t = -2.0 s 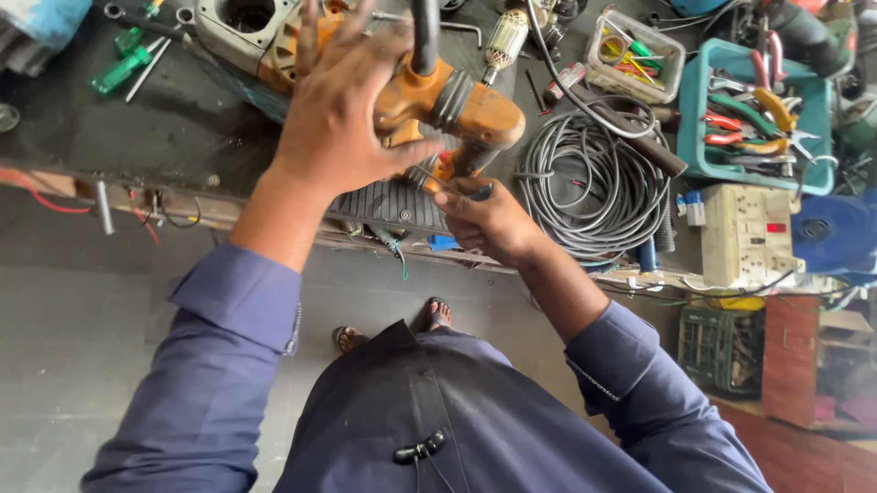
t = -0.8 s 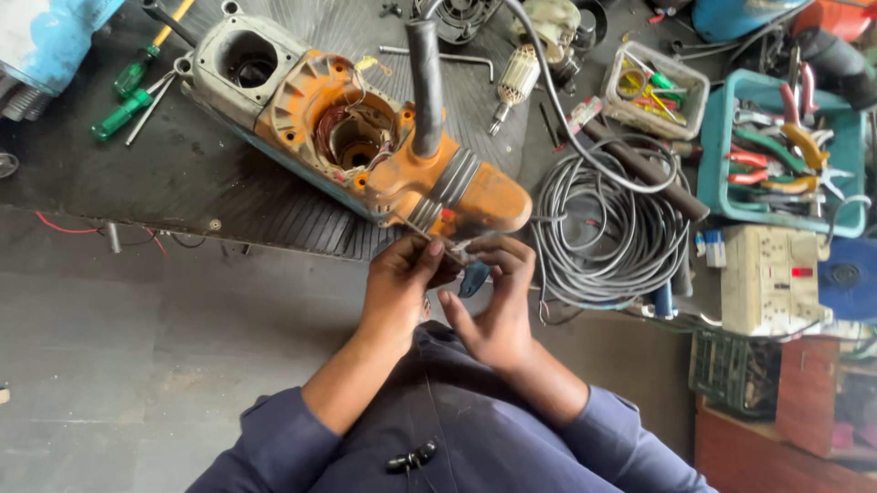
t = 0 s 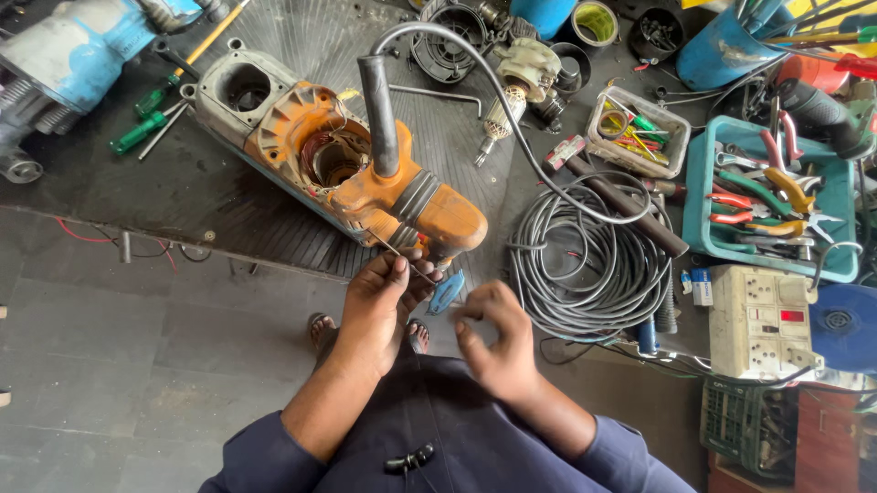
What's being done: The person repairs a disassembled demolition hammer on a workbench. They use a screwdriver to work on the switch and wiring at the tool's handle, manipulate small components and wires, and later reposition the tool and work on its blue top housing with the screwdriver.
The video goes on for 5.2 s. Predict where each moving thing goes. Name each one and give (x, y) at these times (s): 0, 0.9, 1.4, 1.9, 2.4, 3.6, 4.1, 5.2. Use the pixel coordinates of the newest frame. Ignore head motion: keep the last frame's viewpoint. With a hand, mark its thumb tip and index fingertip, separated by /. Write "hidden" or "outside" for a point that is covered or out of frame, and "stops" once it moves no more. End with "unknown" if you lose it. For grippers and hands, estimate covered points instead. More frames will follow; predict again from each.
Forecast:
right hand: (457, 318)/(452, 303) (441, 355)/(435, 305) (462, 305)/(452, 290) (446, 307)/(463, 261) (443, 295)/(434, 284) (451, 301)/(471, 279) (454, 305)/(434, 291) (470, 308)/(475, 283)

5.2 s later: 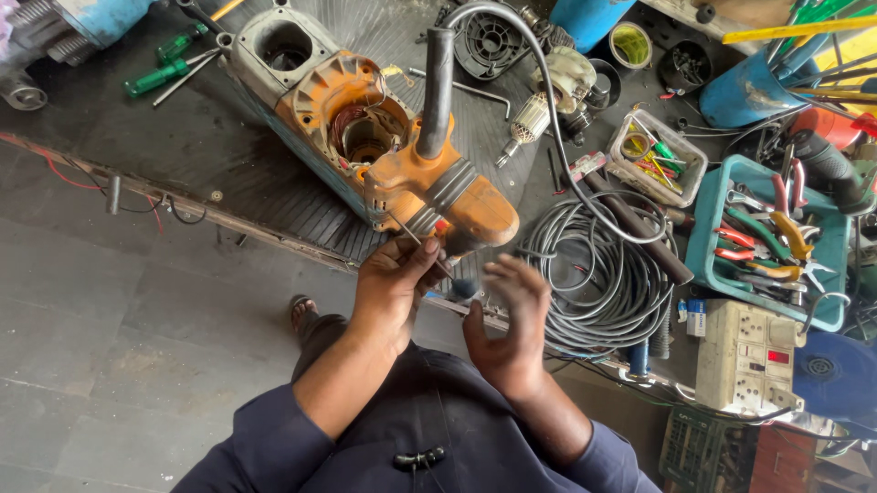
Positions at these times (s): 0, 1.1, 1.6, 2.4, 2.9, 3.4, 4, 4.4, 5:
blue T-handle screwdriver: (458, 283) (457, 286) (462, 283) (471, 277) (469, 286) (475, 289) (463, 305) (462, 285) (461, 287)
left hand: (432, 244)/(435, 245) (427, 245)/(436, 246) (428, 246)/(436, 240) (434, 245)/(441, 248) (437, 247)/(446, 253) (432, 243)/(447, 245) (421, 260)/(428, 243) (403, 244)/(423, 237) (425, 251)/(429, 254)
right hand: (479, 306)/(490, 281) (513, 289)/(484, 279) (473, 305)/(476, 292) (486, 330)/(444, 314) (486, 303)/(472, 287) (472, 312)/(493, 299) (496, 299)/(446, 309) (488, 291)/(458, 282) (479, 311)/(524, 263)

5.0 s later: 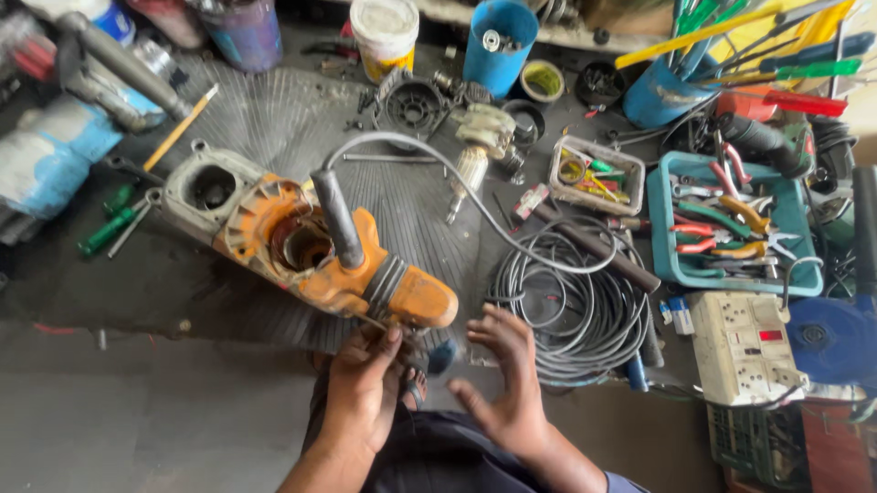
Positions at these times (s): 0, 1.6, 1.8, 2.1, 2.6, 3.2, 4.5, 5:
blue T-handle screwdriver: (436, 356) hidden hidden hidden (443, 366) (432, 360) (421, 358) (416, 352)
left hand: (392, 331)/(398, 331) (393, 359)/(404, 338) (391, 352)/(399, 332) (392, 355)/(392, 336) (347, 337)/(342, 326) (341, 324)/(340, 316) (359, 323)/(359, 320) (355, 317)/(354, 315)

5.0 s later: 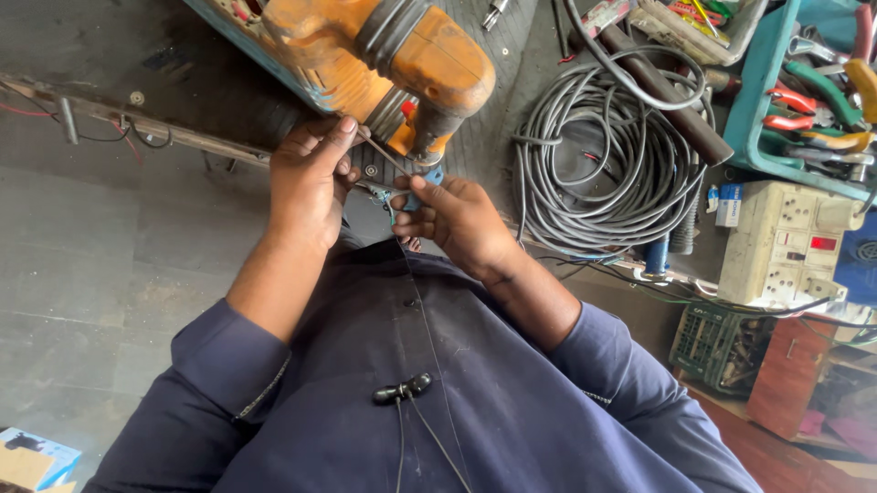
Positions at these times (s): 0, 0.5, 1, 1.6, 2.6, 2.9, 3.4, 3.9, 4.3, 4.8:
blue T-handle screwdriver: (418, 183) (418, 179) (419, 191) (383, 199) (381, 161) (391, 171) (410, 194) (422, 185) (430, 182) (427, 175)
left hand: (348, 123)/(348, 123) (348, 124)/(345, 125) (350, 136)/(351, 133) (315, 124)/(323, 121) (311, 113)/(326, 113) (327, 123)/(336, 125) (358, 129)/(374, 149) (374, 136)/(392, 149) (394, 136)/(406, 145) (373, 136)/(393, 130)
right hand: (421, 178)/(398, 187) (419, 183)/(405, 182) (410, 209)/(403, 185) (401, 223)/(415, 199) (408, 196)/(416, 171) (398, 180)/(386, 197) (398, 192)/(412, 187) (436, 199)/(423, 179) (428, 199)/(435, 168) (437, 201)/(438, 183)

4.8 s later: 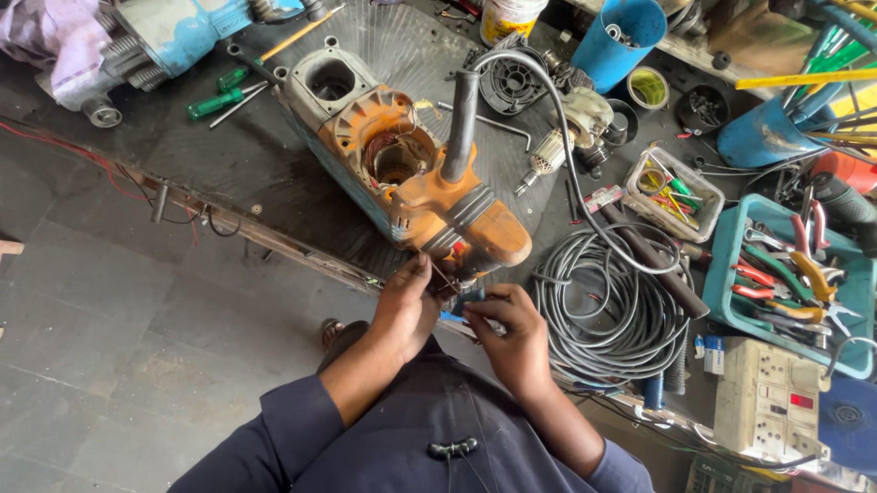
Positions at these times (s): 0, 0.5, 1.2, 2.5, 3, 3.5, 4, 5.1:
left hand: (427, 259)/(442, 257) (440, 265)/(448, 263) (444, 266)/(444, 271) (434, 265)/(436, 257) (438, 268)/(444, 273) (435, 265)/(440, 270) (435, 268)/(441, 269) (441, 270)/(441, 274)
right hand: (471, 316)/(473, 302) (498, 300)/(484, 300) (484, 315)/(498, 289) (486, 305)/(466, 308) (499, 313)/(513, 289) (477, 319)/(475, 306) (507, 303)/(489, 301) (476, 326)/(471, 311)

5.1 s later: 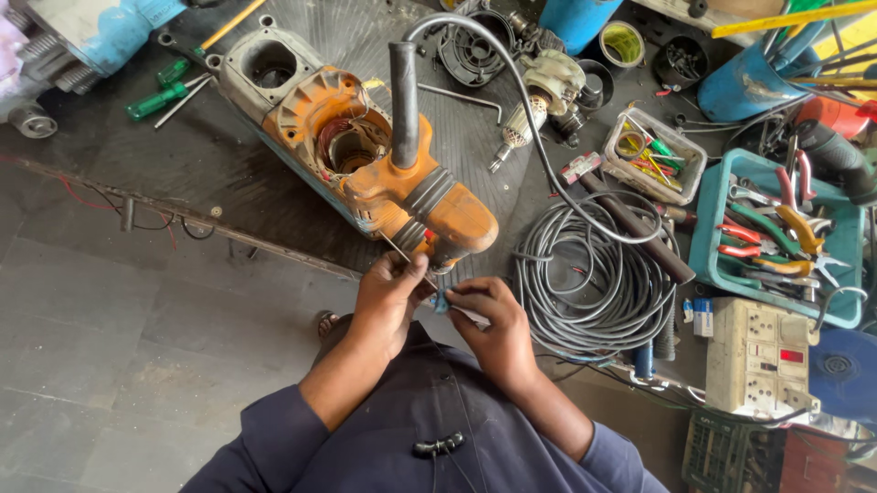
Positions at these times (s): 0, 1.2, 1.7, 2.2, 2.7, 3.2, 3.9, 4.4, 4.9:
blue T-handle screwdriver: (440, 297) (452, 283) (450, 305) (439, 296) (437, 288) (444, 294) (365, 322) (408, 326) (376, 336)
left hand: (417, 257)/(418, 261) (382, 239)/(382, 240) (371, 258)/(367, 259) (373, 269)/(380, 269) (390, 249)/(394, 256) (386, 267)/(391, 276) (372, 205)/(361, 158) (357, 212)/(320, 180) (310, 264)/(301, 252)
right hand: (457, 312)/(451, 297) (444, 305)/(441, 289) (444, 325)/(452, 287) (434, 306)/(432, 300) (428, 299)/(425, 292) (434, 301)/(429, 298) (385, 338)/(383, 305) (395, 322)/(394, 319) (368, 334)/(358, 329)

